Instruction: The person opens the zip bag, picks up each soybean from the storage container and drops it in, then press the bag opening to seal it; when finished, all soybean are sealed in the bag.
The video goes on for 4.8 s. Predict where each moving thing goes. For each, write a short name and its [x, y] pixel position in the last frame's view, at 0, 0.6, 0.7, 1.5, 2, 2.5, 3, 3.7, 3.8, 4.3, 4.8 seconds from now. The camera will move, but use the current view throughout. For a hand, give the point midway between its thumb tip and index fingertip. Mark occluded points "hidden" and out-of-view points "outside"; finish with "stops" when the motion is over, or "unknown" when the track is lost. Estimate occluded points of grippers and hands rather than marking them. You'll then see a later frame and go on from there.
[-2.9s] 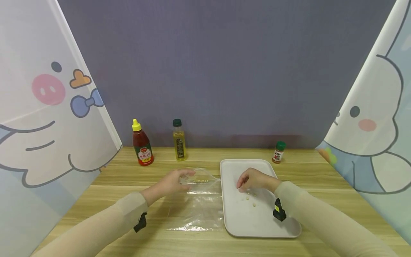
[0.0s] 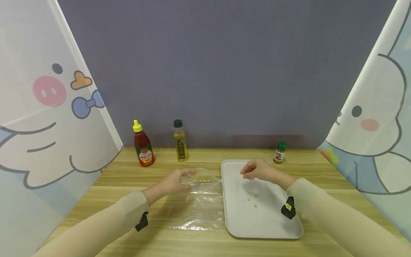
soybean: [256, 196] [256, 196] [256, 196] [257, 195] [249, 177] [226, 168] [206, 171] hidden hidden hidden hidden
right hand: [244, 178] [260, 200] [261, 202] [259, 199] [251, 180] [227, 172] [205, 175] [213, 169] [218, 167] [239, 178] [248, 192]

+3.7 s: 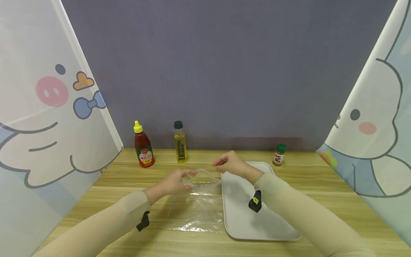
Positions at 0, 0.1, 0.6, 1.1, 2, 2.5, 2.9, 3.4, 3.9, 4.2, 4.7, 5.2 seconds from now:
soybean: [249, 195] [249, 195] [249, 195] [249, 195] [249, 192] [243, 170] [228, 164] [208, 169] [202, 172] hidden hidden hidden
right hand: [213, 170] [218, 169] [238, 179] [247, 194] [251, 194] [244, 173] [228, 167] [207, 171] [201, 176] [210, 172] [229, 174] [242, 185]

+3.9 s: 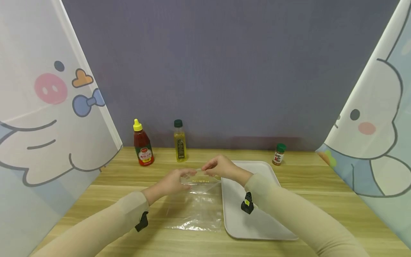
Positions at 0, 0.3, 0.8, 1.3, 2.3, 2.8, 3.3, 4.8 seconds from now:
soybean: [248, 200] [248, 200] [248, 200] [248, 200] [247, 199] [244, 182] [234, 167] [205, 171]
right hand: [202, 175] [210, 171] [230, 173] [242, 184] [248, 203] [246, 185] [234, 170] [203, 174]

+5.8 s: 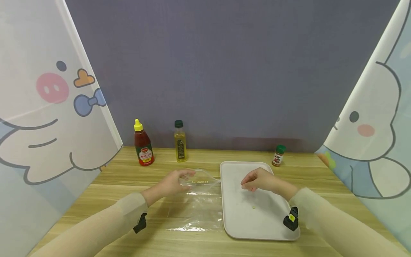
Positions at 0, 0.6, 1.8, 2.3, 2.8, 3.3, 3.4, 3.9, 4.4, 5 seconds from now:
soybean: [253, 208] [252, 207] [235, 180] [212, 176] [199, 181] hidden hidden hidden hidden hidden
left hand: [191, 184] [191, 184] [191, 185] [192, 184] [191, 184] [191, 184] [191, 184] [192, 181] [191, 180] [183, 168]
right hand: [243, 189] [253, 210] [236, 183] [211, 180] [198, 185] [206, 176] [208, 173] [215, 180] [216, 181] [218, 173]

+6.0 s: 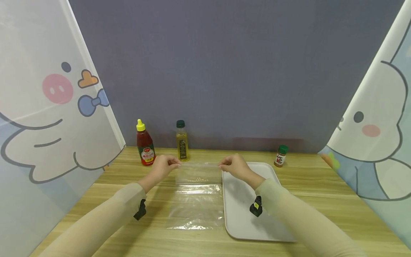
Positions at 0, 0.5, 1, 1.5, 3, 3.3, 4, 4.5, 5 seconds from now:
left hand: [178, 167] [177, 167] [177, 167] [203, 164] [205, 171] [200, 170] [188, 172] [179, 173] [176, 173]

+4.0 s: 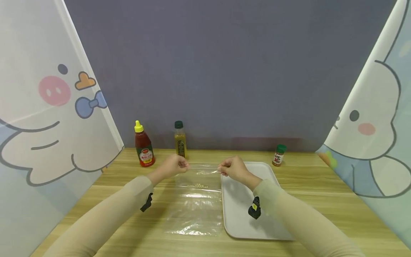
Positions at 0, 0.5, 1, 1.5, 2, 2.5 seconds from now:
clear zip bag: [195, 201] [196, 201] [194, 202] [189, 201] [183, 201] [183, 203]
left hand: [186, 172] [178, 174] [174, 173] [171, 171] stops
right hand: [218, 172] [217, 173] [215, 174] [207, 172] [201, 171] [204, 174]

